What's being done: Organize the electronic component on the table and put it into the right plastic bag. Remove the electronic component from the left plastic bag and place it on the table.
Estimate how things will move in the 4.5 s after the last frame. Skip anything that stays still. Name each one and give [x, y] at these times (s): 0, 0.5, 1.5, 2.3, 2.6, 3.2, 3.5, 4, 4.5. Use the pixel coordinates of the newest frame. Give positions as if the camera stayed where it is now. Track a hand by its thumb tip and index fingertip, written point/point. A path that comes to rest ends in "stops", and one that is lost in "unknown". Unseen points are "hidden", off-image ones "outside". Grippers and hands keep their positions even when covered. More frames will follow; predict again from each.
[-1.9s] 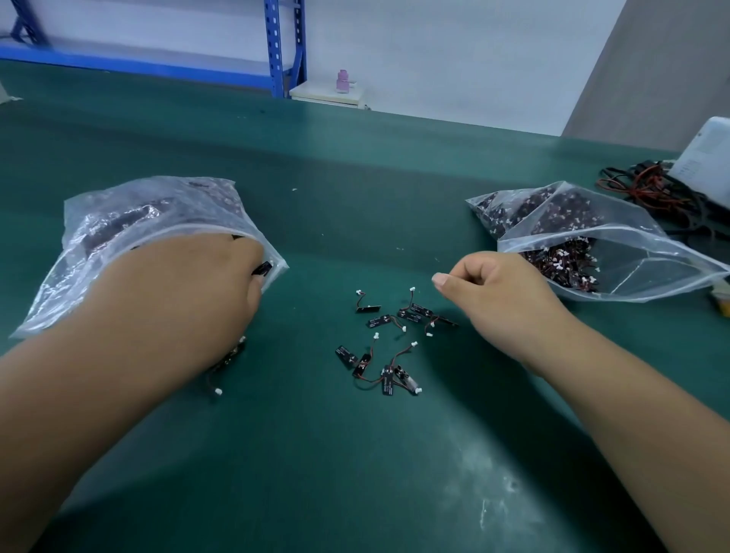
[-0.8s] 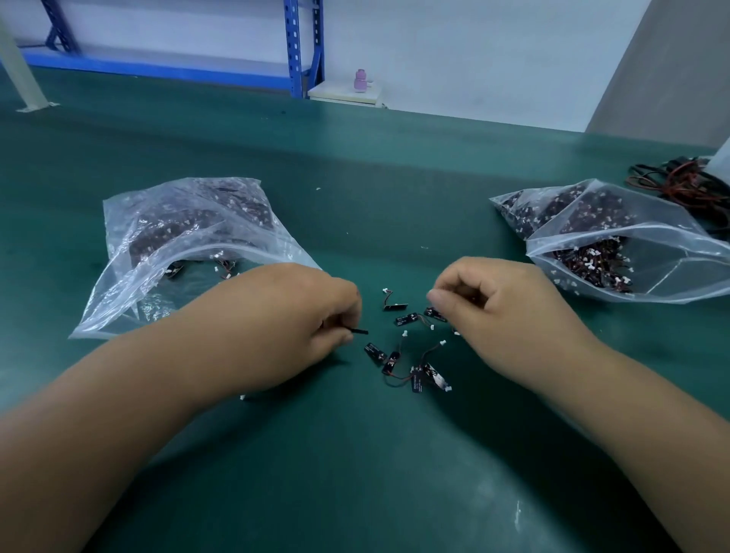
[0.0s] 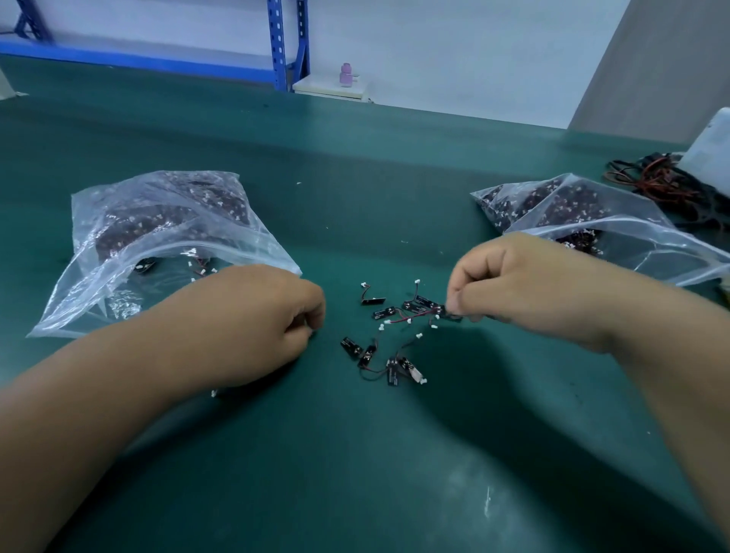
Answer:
small black wired component: [445, 315] [450, 379] hidden hidden hidden hidden hidden hidden hidden
tangled bunch of wired components: hidden hidden hidden [324, 355] [241, 315] [306, 348] [279, 338] [310, 327] [343, 289]
left hand: [311, 323]/[317, 319] [300, 319]/[312, 317] [304, 321]/[324, 313] [358, 373]/[357, 311] [381, 347]/[386, 311] [341, 283]/[359, 275] [278, 205]/[343, 235] [324, 239]/[356, 269] [345, 224]/[387, 249]
right hand: [448, 306]/[447, 313] [453, 261]/[459, 280] [367, 293]/[390, 299] [588, 236]/[605, 257] [541, 211]/[552, 224] [369, 341]/[385, 320] [258, 385]/[302, 295] [318, 350]/[314, 327] [349, 277]/[344, 272]

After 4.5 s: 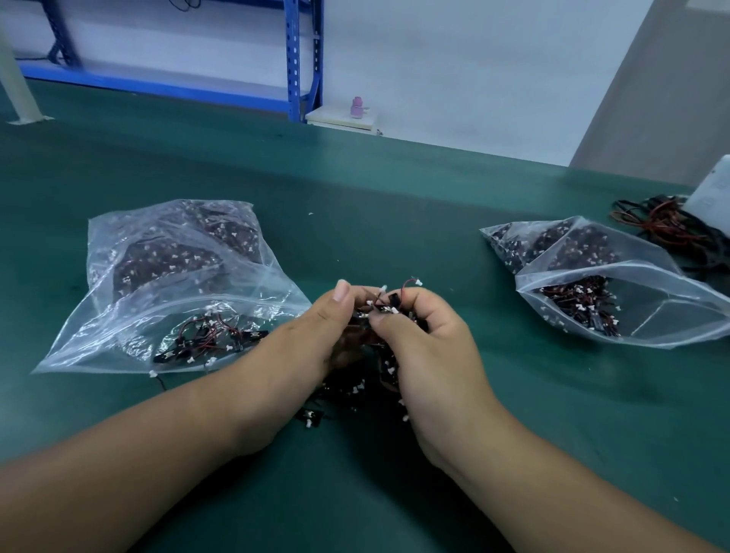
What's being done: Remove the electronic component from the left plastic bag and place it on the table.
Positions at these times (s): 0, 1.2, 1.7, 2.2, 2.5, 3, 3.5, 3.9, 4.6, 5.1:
tangled bunch of wired components: [367, 348] [396, 323] [343, 351] [355, 363] [357, 379] [352, 365] [352, 358] [352, 349] [327, 344] [331, 344]
pair of black wired components: hidden hidden hidden hidden hidden hidden hidden [395, 312] [429, 319] [427, 349]
small black wired component: hidden hidden hidden hidden hidden hidden [402, 328] [423, 303] [461, 284] [419, 310]
small black wired component: hidden hidden hidden hidden hidden hidden hidden hidden [457, 294] [440, 326]
left hand: [364, 269]/[403, 292] [341, 272]/[386, 324] unknown
right hand: [364, 319]/[359, 315] [367, 310]/[374, 313] [318, 346]/[328, 334] [344, 325]/[376, 303] [363, 318]/[376, 321] [378, 341]/[400, 346] [404, 322]/[412, 327] [427, 294]/[436, 311] [448, 284]/[457, 297] [441, 278]/[448, 295]

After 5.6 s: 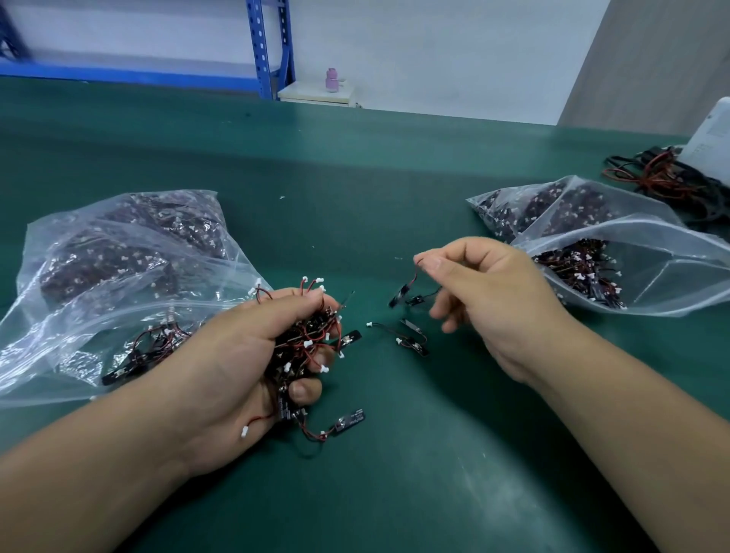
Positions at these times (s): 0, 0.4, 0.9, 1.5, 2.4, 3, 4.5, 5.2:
tangled bunch of wired components: [303, 348] [303, 348] [304, 349] [307, 350] [321, 358] [316, 359] stops
small black wired component: [399, 296] [437, 283] [423, 303] hidden hidden [418, 312] hidden hidden
small black wired component: [415, 301] [427, 314] [427, 314] [427, 314] [427, 314] [427, 314] hidden hidden
small black wired component: hidden hidden hidden hidden [361, 338] [418, 269] hidden hidden
left hand: [326, 306]/[336, 312] [328, 302]/[332, 307] [327, 308]/[333, 309] [332, 304]/[336, 311] [350, 331]/[355, 322] [344, 338]/[357, 319] [342, 334]/[358, 318] [347, 337]/[351, 317]
right hand: [423, 260]/[427, 275] [482, 266]/[493, 281] [425, 304]/[445, 296] [417, 298]/[411, 288] [359, 334]/[373, 340] [422, 261]/[423, 272] [389, 286]/[390, 298] [390, 318]/[385, 320]

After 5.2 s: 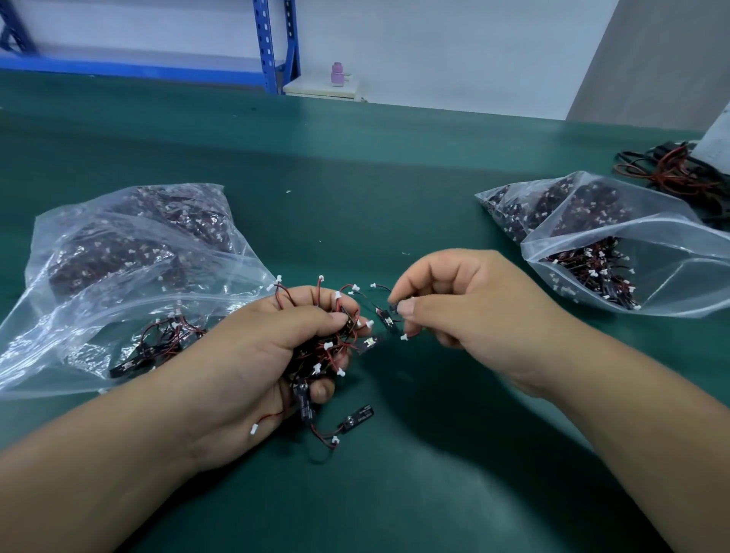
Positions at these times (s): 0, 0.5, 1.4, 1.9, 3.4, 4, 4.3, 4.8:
tangled bunch of wired components: [322, 353] [320, 355] [316, 353] [314, 352] [298, 334] [298, 335] [298, 336] [289, 324]
small black wired component: [396, 314] [408, 351] [434, 428] stops
small black wired component: hidden [360, 347] [439, 372] hidden [441, 374] [438, 379] [407, 404] [407, 404]
left hand: [356, 331]/[360, 311] [351, 325]/[363, 309] [347, 321]/[354, 305] [347, 317]/[354, 305] [328, 305]/[329, 288] [326, 304]/[334, 295] [327, 305]/[331, 291] [320, 287]/[328, 272]
right hand: [399, 312]/[394, 315] [361, 349]/[385, 357] [442, 355]/[430, 368] [398, 342]/[370, 328] [416, 338]/[382, 343] [446, 352]/[420, 362] [428, 357]/[402, 357] [316, 411]/[347, 281]

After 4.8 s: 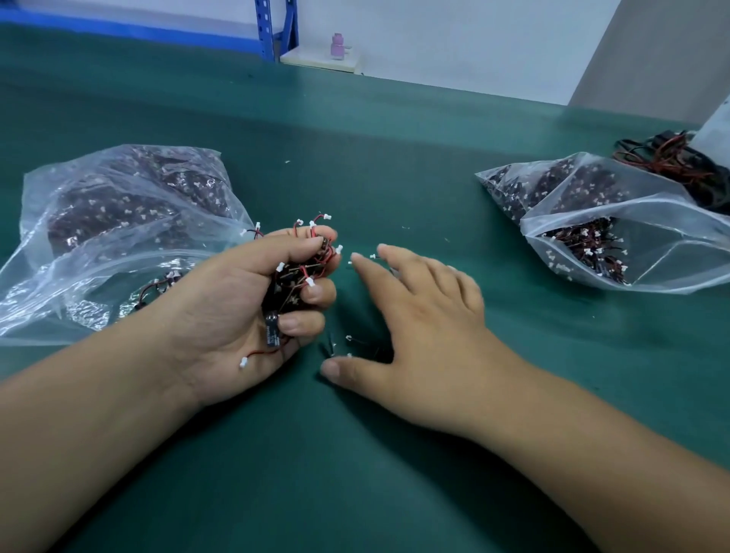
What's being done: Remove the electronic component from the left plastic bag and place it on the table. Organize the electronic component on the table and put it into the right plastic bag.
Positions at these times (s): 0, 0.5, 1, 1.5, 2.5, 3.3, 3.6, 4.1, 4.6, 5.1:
tangled bunch of wired components: [293, 285] [295, 290] [295, 291] [300, 290] [313, 300] [321, 306] [327, 306] [334, 317] [336, 306] [339, 313]
left hand: [326, 248]/[333, 236] [328, 265]/[331, 248] [322, 257]/[328, 245] [327, 261]/[333, 246] [339, 272]/[348, 265] [332, 302]/[361, 268] [353, 286]/[364, 265] [377, 302]/[381, 286] [356, 283]/[370, 276] [369, 282]/[371, 288]
right hand: [318, 370]/[349, 248] [437, 273]/[411, 249] [487, 225]/[439, 197] [328, 292]/[343, 239] [640, 240]/[660, 267] [470, 229]/[470, 243] [341, 322]/[343, 248] [356, 300]/[369, 221] [391, 288]/[398, 285] [370, 307]/[372, 282]

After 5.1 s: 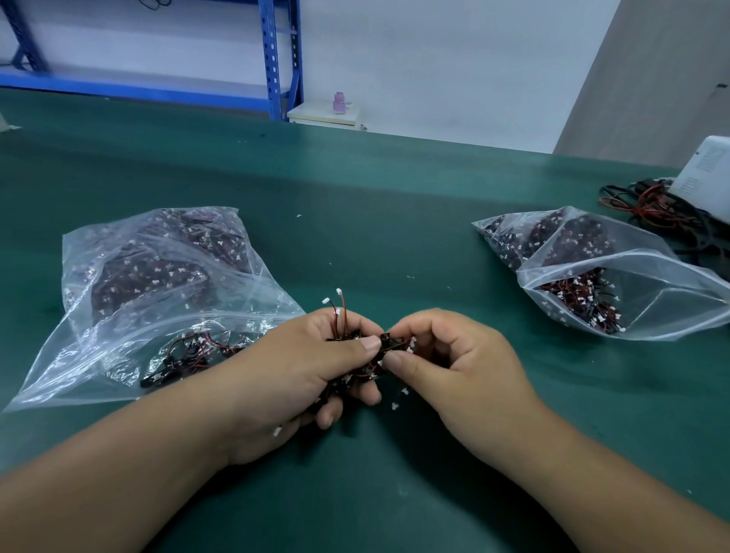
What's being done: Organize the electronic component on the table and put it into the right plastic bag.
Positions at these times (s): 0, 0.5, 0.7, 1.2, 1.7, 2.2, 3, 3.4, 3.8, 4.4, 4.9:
tangled bunch of wired components: [354, 365] [344, 357] [342, 354] [330, 354] [325, 348] [327, 357] stops
small black wired component: hidden [414, 357] [419, 346] [415, 340] [418, 373] stops
small black wired component: hidden hidden [408, 327] [430, 325] [426, 308] [431, 349] stops
pair of black wired components: [394, 343] [401, 326] [410, 317] [424, 306] [449, 287] [450, 301] [444, 321] [460, 348] [461, 345] stops
left hand: [381, 336]/[382, 340] [362, 329]/[357, 323] [355, 326]/[348, 321] [353, 326]/[355, 312] [319, 278]/[357, 313] [358, 331]/[359, 316] [349, 329]/[362, 318] stops
right hand: [382, 358]/[384, 336] [403, 334]/[410, 344] [413, 321]/[416, 332] [426, 308]/[417, 300] [433, 295]/[421, 271] [434, 305]/[420, 288] [453, 319]/[446, 316] [467, 302]/[460, 295] [473, 346]/[456, 340] [459, 296]/[460, 310] [463, 334]/[449, 338]

